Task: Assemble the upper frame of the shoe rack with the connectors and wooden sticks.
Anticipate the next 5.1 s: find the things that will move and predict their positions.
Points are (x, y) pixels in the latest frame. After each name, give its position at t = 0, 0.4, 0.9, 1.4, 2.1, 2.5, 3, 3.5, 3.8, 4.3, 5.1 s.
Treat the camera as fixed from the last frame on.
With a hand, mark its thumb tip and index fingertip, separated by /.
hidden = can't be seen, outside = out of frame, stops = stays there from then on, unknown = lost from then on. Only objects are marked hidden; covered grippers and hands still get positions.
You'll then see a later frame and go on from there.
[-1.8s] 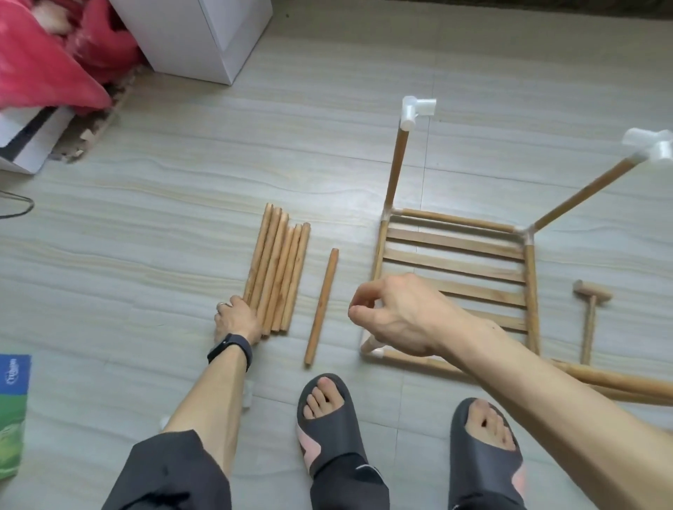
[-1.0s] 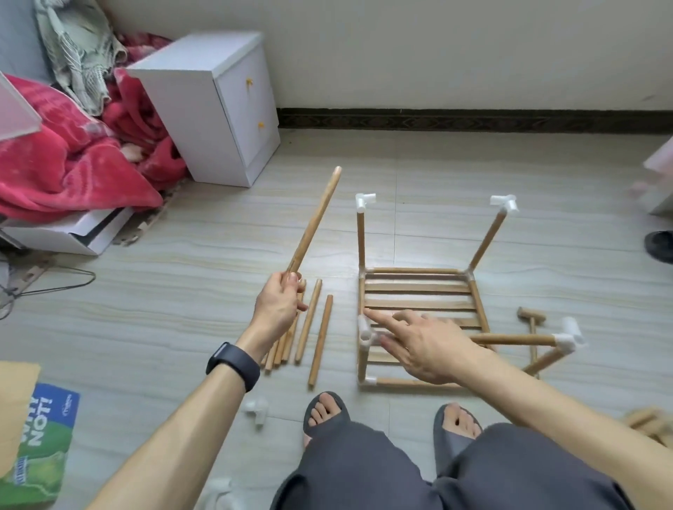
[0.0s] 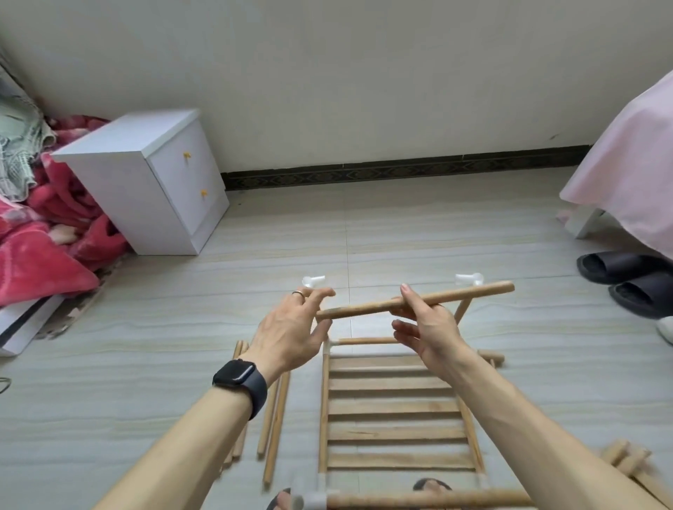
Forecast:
wooden rack frame with white connectors: (400, 394) (400, 394) (400, 394) (400, 394) (400, 394) (392, 377) (394, 381) (391, 386) (391, 384) (390, 380) (389, 379)
round wooden stick: (415, 301) (425, 276) (403, 278) (390, 274) (385, 274) (401, 279) (402, 276) (403, 278) (396, 281) (385, 281) (385, 277)
left hand: (329, 317)/(333, 291) (304, 261)/(308, 280) (299, 270)/(318, 292) (299, 273)/(314, 293) (319, 261)/(311, 284) (348, 278)/(331, 288) (353, 277)/(335, 286) (354, 276)/(337, 287) (356, 277)/(334, 289) (334, 250)/(332, 262) (316, 261)/(319, 265)
right hand: (401, 285)/(394, 302) (406, 262)/(403, 270) (392, 269)/(388, 275) (376, 269)/(374, 273) (420, 272)/(419, 284) (474, 268)/(465, 282) (471, 265)/(456, 280) (460, 266)/(457, 282) (441, 270)/(450, 288) (448, 271)/(446, 274) (454, 266)/(442, 270)

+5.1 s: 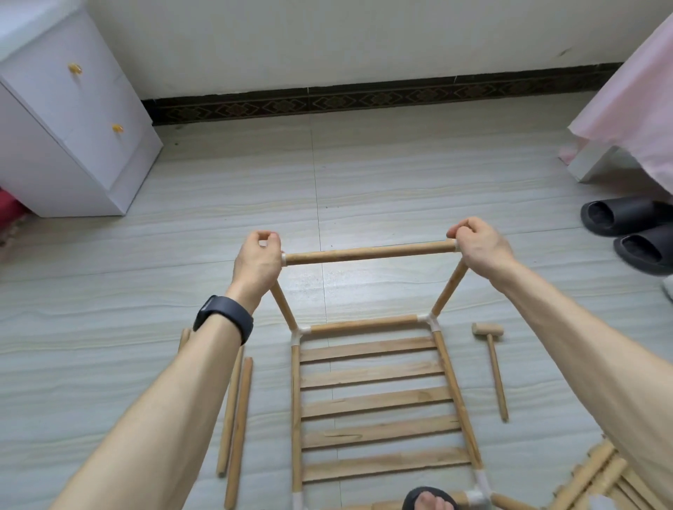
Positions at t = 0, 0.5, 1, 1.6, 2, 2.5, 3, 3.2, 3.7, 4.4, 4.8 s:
wooden rack frame with white connectors: (376, 384) (390, 435) (389, 441) (379, 383) (377, 384) (377, 376) (373, 360) stops
round wooden stick: (370, 252) (375, 238) stops
darker round wooden stick: (240, 431) (240, 431) (240, 431) (240, 431) (240, 431) (240, 431) (240, 431) (240, 431) (244, 409) (216, 408) (214, 431)
round wooden stick: (229, 410) (229, 410) (229, 410) (229, 410) (229, 410) (229, 410) (229, 410) (229, 410) (229, 397) (205, 397) hidden
left hand: (274, 232)/(279, 236) (278, 407)/(281, 409) (282, 443)/(298, 477) (251, 376)/(286, 401) (260, 413)/(274, 441) (272, 415)/(274, 422) (238, 413)/(274, 412) (200, 434)/(243, 433) (236, 475)/(222, 465) (203, 473)/(188, 470) (236, 430)/(235, 417)
right hand: (463, 233)/(446, 240) (540, 409)/(543, 389) (529, 418)/(523, 436) (506, 371)/(497, 387) (554, 402)/(525, 448) (565, 398)/(532, 448) (435, 434)/(435, 413) (313, 462)/(323, 410) (224, 490)/(269, 485) (229, 457)/(281, 456) (387, 456)/(387, 432)

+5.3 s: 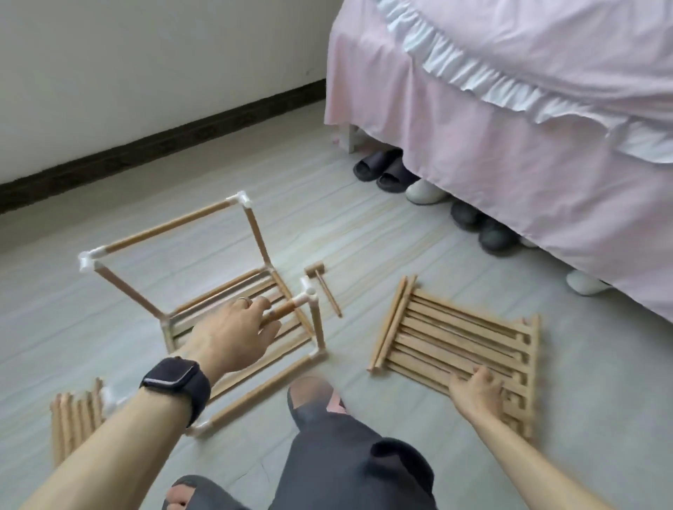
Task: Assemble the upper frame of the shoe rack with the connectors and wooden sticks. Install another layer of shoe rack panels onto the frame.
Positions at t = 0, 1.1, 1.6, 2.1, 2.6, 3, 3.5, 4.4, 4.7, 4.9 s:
wooden rack frame with white connectors: (226, 321) (226, 321) (226, 321) (226, 321) (226, 321) (226, 321) (226, 321) (235, 325) (217, 321) (196, 313)
slatted wooden shelf panel: (463, 349) (437, 292) (48, 210) (109, 268) (125, 276) (125, 276) (122, 281) (136, 290) (131, 287) (118, 276)
left hand: (280, 316)/(271, 302) (278, 293)/(267, 290) (38, 314)/(58, 311) (100, 364)/(118, 362) (110, 365)/(127, 365) (102, 375)/(124, 375) (94, 369)/(109, 364) (115, 366)/(113, 375) (181, 345)/(154, 328) (261, 323)/(249, 327)
right hand: (454, 375)/(476, 376) (502, 329)/(502, 346) (292, 218)/(295, 246) (273, 241)/(284, 254) (273, 243)/(283, 263) (272, 239)/(284, 266) (277, 248)/(281, 266) (285, 255)/(285, 274) (270, 265)/(268, 284) (247, 272)/(245, 286)

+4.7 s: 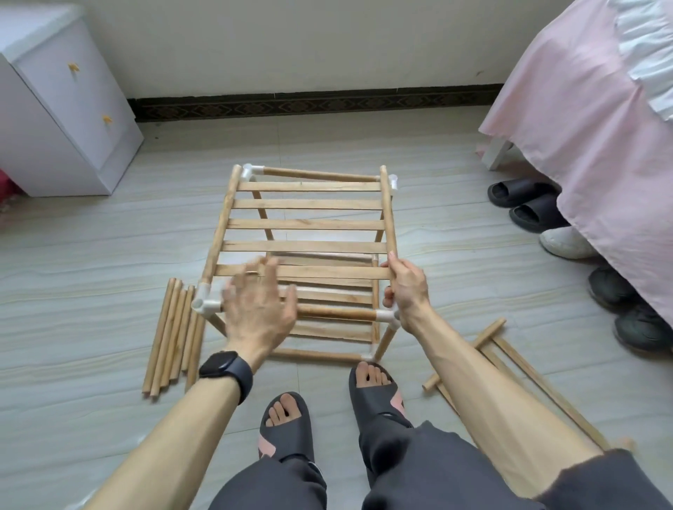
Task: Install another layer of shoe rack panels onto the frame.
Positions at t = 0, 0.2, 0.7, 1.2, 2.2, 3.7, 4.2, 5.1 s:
wooden rack frame with white connectors: (310, 279) (297, 263) (301, 262) (306, 257) (328, 274) (313, 250) (308, 248) (318, 262)
round wooden stick: (319, 175) (322, 171) (334, 173) (340, 173) (333, 176) (358, 170) (380, 202) (403, 242)
slatted wooden shelf panel: (305, 225) (298, 214) (308, 216) (312, 216) (327, 223) (313, 214) (302, 212) (316, 226)
left hand: (292, 289)/(277, 264) (370, 304)/(352, 301) (370, 301)/(354, 304) (368, 300)/(352, 304) (258, 309)/(262, 256) (273, 273)/(240, 256) (226, 262)/(222, 244) (388, 309)/(376, 301)
right hand: (393, 252)/(383, 269) (368, 249)/(361, 262) (358, 271)/(361, 278) (358, 279)/(359, 280) (399, 256)/(406, 242) (303, 296)/(313, 263) (397, 237)/(418, 237) (403, 282)/(386, 301)

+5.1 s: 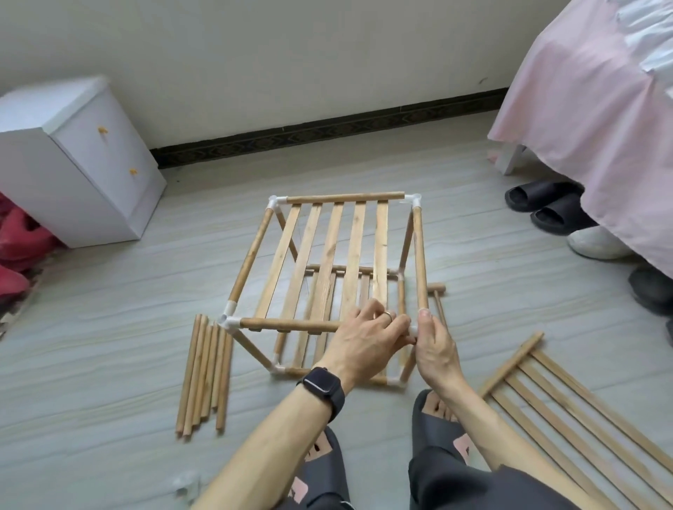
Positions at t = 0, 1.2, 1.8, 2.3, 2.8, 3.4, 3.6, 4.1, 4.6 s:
wooden rack frame with white connectors: (336, 289) (337, 289) (344, 283) (336, 276) (334, 272) (338, 275) (337, 276) (335, 274) (350, 291)
round wooden stick: (420, 263) (421, 265) (388, 296) (367, 301) (310, 301) (283, 302) (283, 303) (283, 309) (354, 329)
slatted wooden shelf panel: (330, 258) (330, 256) (332, 250) (322, 245) (335, 238) (338, 248) (337, 249) (334, 249) (347, 252)
left hand: (410, 336)/(398, 328) (408, 338)/(395, 331) (334, 345)/(329, 334) (374, 296)/(369, 304) (370, 306)/(362, 320) (372, 334)/(358, 332) (373, 333)/(358, 334) (372, 337)/(353, 341) (299, 332)/(298, 277)
right hand: (423, 307)/(408, 326) (418, 316)/(396, 327) (434, 320)/(434, 327) (431, 260)/(440, 254) (398, 309)/(395, 314) (365, 310)/(366, 323) (365, 314)/(366, 324) (363, 322)/(365, 332) (424, 292)/(438, 282)

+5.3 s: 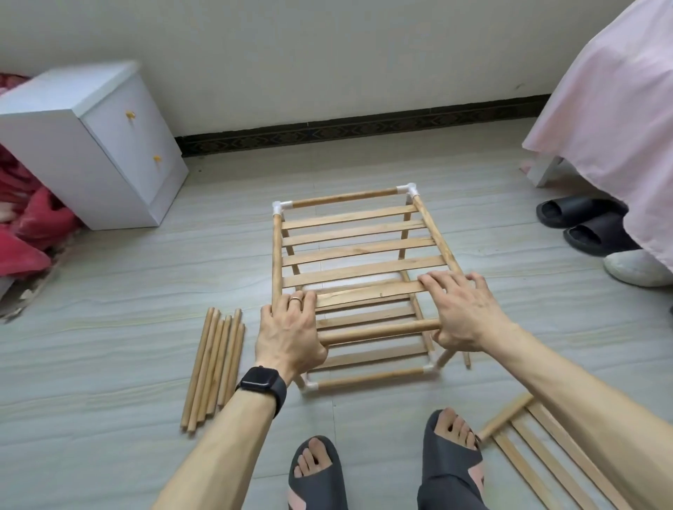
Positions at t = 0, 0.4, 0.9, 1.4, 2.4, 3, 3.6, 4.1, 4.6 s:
wooden rack frame with white connectors: (363, 286) (362, 285) (361, 284) (361, 285) (363, 319) (364, 310) (364, 295) (364, 324) (364, 324)
round wooden stick: (373, 331) (372, 327) (370, 327) (372, 323) (432, 242) (389, 214) (355, 204) (341, 225) (341, 225)
slatted wooden shelf panel: (360, 252) (359, 254) (360, 253) (359, 252) (356, 292) (368, 276) (363, 265) (359, 293) (359, 293)
left hand: (310, 337)/(309, 296) (307, 332)/(306, 305) (305, 328)/(303, 307) (302, 325)/(304, 306) (283, 311)/(274, 326) (340, 330)/(330, 315) (337, 321)/(308, 324) (315, 284)/(308, 268) (285, 204)/(279, 204)
right hand: (434, 332)/(421, 277) (437, 317)/(429, 293) (438, 320)/(429, 293) (435, 313)/(426, 287) (375, 303)/(405, 276) (407, 383)/(401, 333) (441, 345)/(430, 316) (408, 309)/(404, 303) (389, 178)/(394, 179)

